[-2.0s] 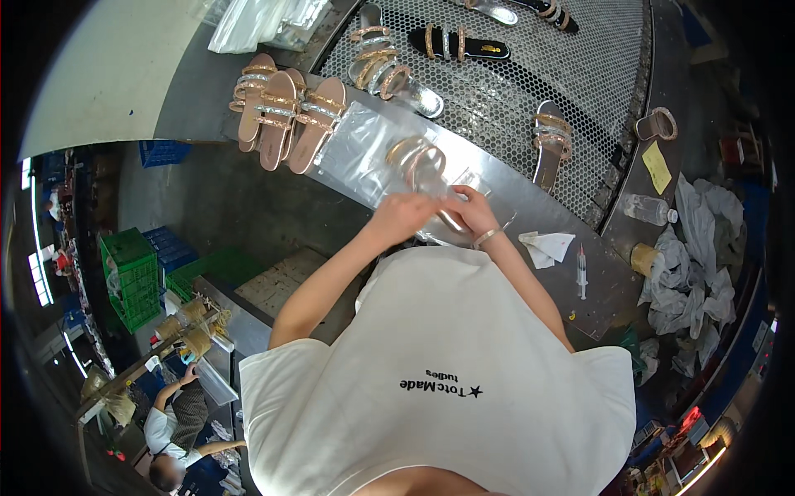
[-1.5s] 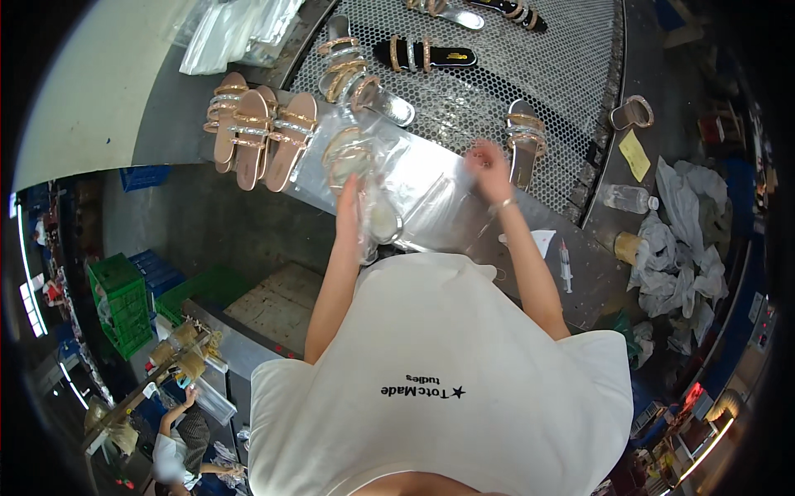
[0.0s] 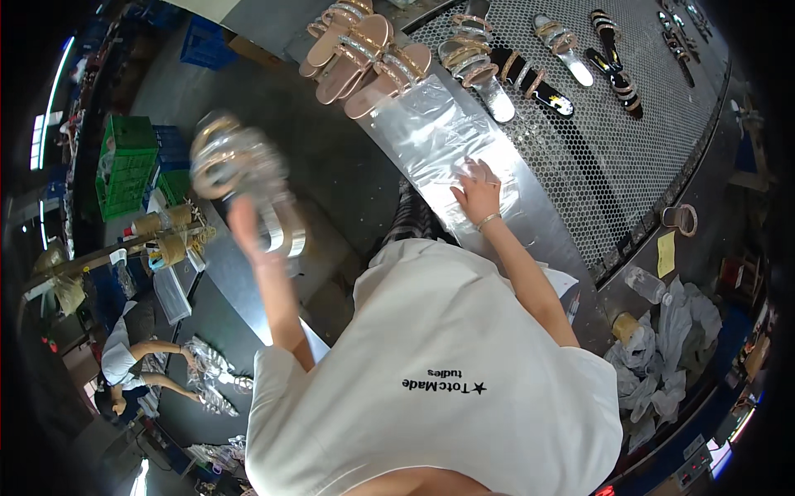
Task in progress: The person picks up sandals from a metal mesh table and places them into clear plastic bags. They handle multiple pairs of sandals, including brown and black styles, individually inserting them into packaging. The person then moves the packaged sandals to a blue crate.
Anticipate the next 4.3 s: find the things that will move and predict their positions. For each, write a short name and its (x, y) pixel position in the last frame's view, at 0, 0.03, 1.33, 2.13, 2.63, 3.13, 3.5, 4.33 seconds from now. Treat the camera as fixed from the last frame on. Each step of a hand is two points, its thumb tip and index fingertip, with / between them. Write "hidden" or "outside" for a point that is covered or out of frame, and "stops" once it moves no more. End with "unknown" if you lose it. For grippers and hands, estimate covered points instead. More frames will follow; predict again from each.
silver sandal with glitter straps: (246, 184) (216, 206) (205, 347) hidden hidden hidden hidden hidden
silver sandal with glitter straps: (257, 192) (229, 211) (217, 372) hidden hidden hidden hidden hidden
clear plastic bag: (246, 184) (218, 206) (203, 347) hidden hidden hidden hidden hidden
clear plastic bag: (445, 159) (445, 159) (456, 152) (427, 176) (441, 172) (439, 145) (419, 124) (423, 115)
left hand: (253, 203)/(261, 189) (221, 223)/(229, 204) (455, 165)/(448, 160) (417, 152)/(422, 155) (415, 138)/(413, 137) (395, 120)/(398, 126) (378, 105)/(380, 120) (397, 103)/(393, 109)
right hand: (454, 190)/(456, 168) (455, 189)/(457, 166) (477, 168)/(480, 146) (424, 167)/(429, 153) (484, 148)/(484, 145) (468, 150)/(473, 147) (447, 109)/(453, 96) (580, 88)/(580, 83)

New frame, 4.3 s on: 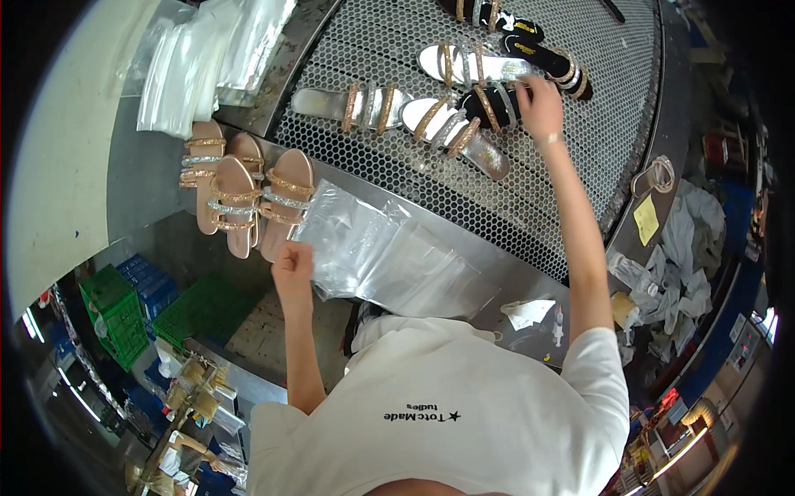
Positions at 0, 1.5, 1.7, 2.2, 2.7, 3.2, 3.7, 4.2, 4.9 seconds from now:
silver sandal with glitter straps: (475, 64) (411, 255) (404, 259) (408, 267) (359, 273) (310, 242) (295, 250) (313, 250) (339, 236)
silver sandal with glitter straps: (455, 135) (455, 135) (455, 135) (455, 135) (455, 135) (455, 135) (424, 171) (433, 150) (362, 256)
clear plastic bag: (342, 238) (403, 274) (396, 282) (404, 281) (362, 281) (314, 255) (299, 262) (320, 263) (346, 264)
left hand: (309, 246)/(308, 255) (426, 297)/(430, 289) (415, 328)/(423, 323) (357, 324)/(345, 298) (376, 305)/(363, 283) (309, 260)/(326, 244) (291, 262)/(308, 254) (310, 264)/(318, 250) (354, 296)/(358, 267)
right hand: (516, 89)/(515, 81) (428, 281)/(435, 254) (420, 287)/(424, 259) (407, 302)/(413, 279) (383, 308)/(389, 292) (386, 296)/(381, 289) (448, 215)/(469, 194) (461, 183)/(470, 172) (387, 299)/(390, 281)

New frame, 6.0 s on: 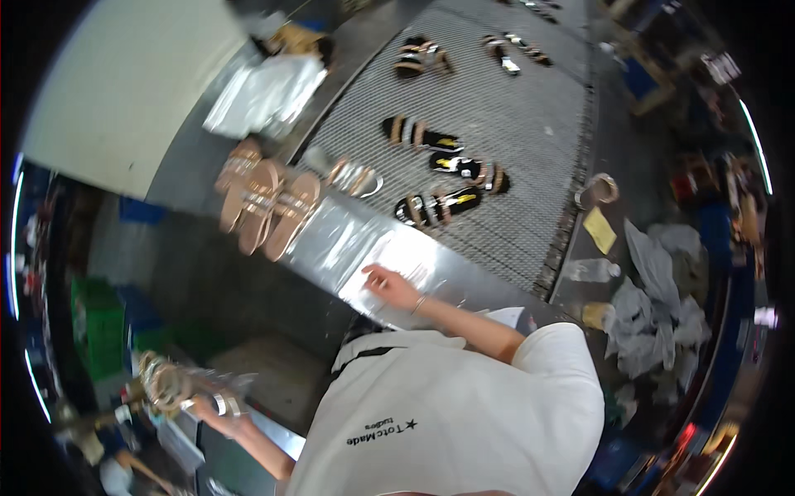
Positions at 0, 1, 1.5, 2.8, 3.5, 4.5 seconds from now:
silver sandal with glitter straps: (343, 174) (339, 215) (342, 234) (227, 199) stops
clear plastic bag: hidden hidden (388, 269) (394, 274) (399, 304) (387, 302)
left hand: (192, 404)/(189, 387) (299, 259)/(307, 242) (310, 256)/(310, 236) (434, 295)/(432, 285) (404, 296)/(403, 293) (373, 281)/(376, 285)
right hand: (367, 286)/(364, 273) (365, 159)/(362, 159) (383, 200)/(385, 193) (489, 255)/(500, 241) (416, 305)/(417, 297) (403, 296)/(406, 295)

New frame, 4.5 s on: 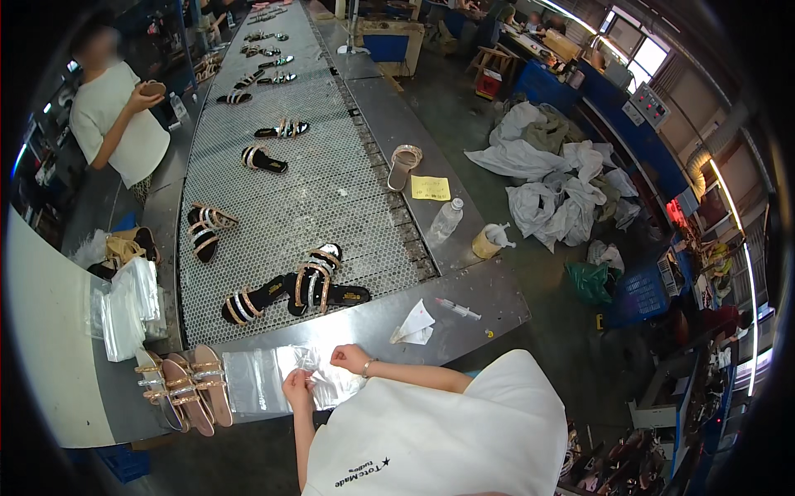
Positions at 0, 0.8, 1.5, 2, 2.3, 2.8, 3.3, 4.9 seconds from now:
black sandal with glitter straps: (314, 280) (314, 280) (298, 255) (322, 359) (325, 366) (288, 355) (265, 327) (231, 405)
clear plastic bag: (320, 376) (303, 386) (300, 387) (318, 391) (298, 387) (241, 372) (235, 336) (233, 405)
left hand: (301, 371)/(306, 371) (268, 391)/(273, 400) (271, 390)/(275, 386) (283, 371)/(288, 367) (293, 371)/(293, 369) (262, 359)/(265, 360) (278, 331)/(277, 332) (206, 411)/(210, 399)
right hand: (332, 363)/(335, 361) (340, 322)/(342, 311) (302, 263)/(299, 273) (347, 359)/(339, 349) (350, 369)/(343, 358) (312, 360)/(306, 347) (295, 336)/(293, 324) (266, 223)/(267, 221)

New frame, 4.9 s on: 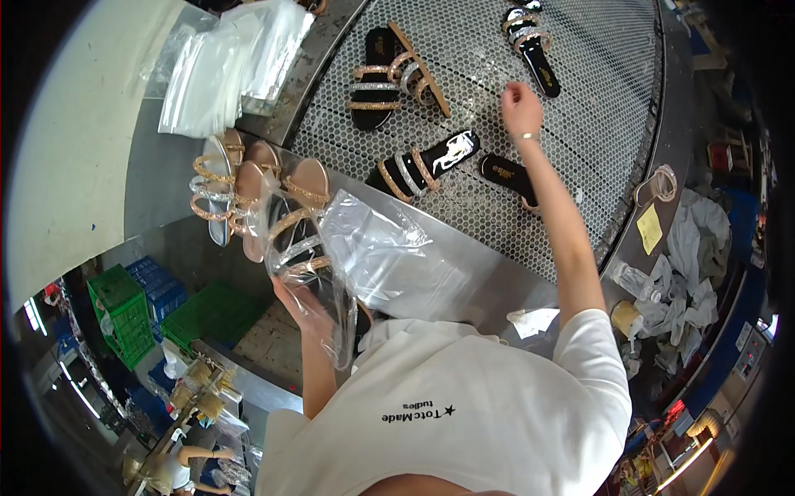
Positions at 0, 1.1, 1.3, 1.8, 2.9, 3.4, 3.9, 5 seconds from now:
black sandal with glitter straps: (304, 267) (310, 240) (309, 213) (367, 204) stops
black sandal with glitter straps: (513, 180) (513, 180) (513, 180) (513, 180) (513, 180) (513, 180) (513, 180) (561, 223)
black sandal with glitter straps: (424, 166) (468, 149) (425, 226) (349, 208) (310, 205) (393, 218) (394, 249) (298, 195)
clear plastic bag: (308, 273) (312, 243) (310, 215) (365, 206) stops
clear plastic bag: hidden hidden hidden (234, 333) (277, 297) (372, 285) (372, 275) (302, 209)
left hand: (273, 280)/(284, 256) (272, 255)/(285, 241) (280, 216)/(278, 214) (203, 365)/(200, 355) (261, 310)/(270, 301) (326, 286)/(331, 304) (331, 246)/(342, 242) (291, 209)/(269, 194)
right hand: (506, 92)/(507, 88) (456, 196)/(468, 175) (402, 247)/(407, 242) (320, 240)/(351, 214) (317, 237)/(314, 215) (395, 272)/(401, 243) (433, 281)/(429, 260) (500, 220)/(528, 199)

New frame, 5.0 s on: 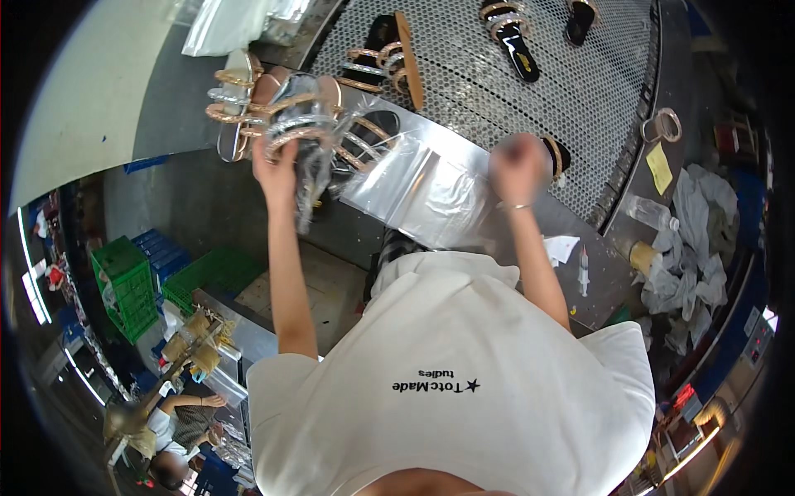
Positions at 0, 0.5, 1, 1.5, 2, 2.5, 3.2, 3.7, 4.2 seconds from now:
black sandal with glitter straps: (547, 156) (597, 135) (542, 228) (547, 236) (547, 236) (547, 236) (536, 221) (470, 216) (431, 200)
black sandal with glitter straps: (302, 134) (329, 153) stops
clear plastic bag: (304, 146) (328, 159) stops
clear plastic bag: (435, 196) (435, 196) (469, 225) (457, 228) (444, 225) (444, 227) (436, 225) (451, 206) (431, 204)
left hand: (294, 141)/(275, 129) (438, 193)/(429, 182) (481, 223)/(479, 217) (443, 214)/(451, 217) (427, 214)/(432, 211) (391, 190)/(386, 210) (439, 191)/(447, 193) (483, 243)/(493, 236) (419, 208)/(406, 187)
right hand: (489, 157)/(514, 137) (612, 148)/(618, 136) (540, 225)/(548, 209) (448, 233)/(460, 212) (454, 224)/(457, 221) (483, 226)/(486, 224) (519, 259)/(540, 240) (489, 240)/(492, 217) (450, 233)/(449, 207)

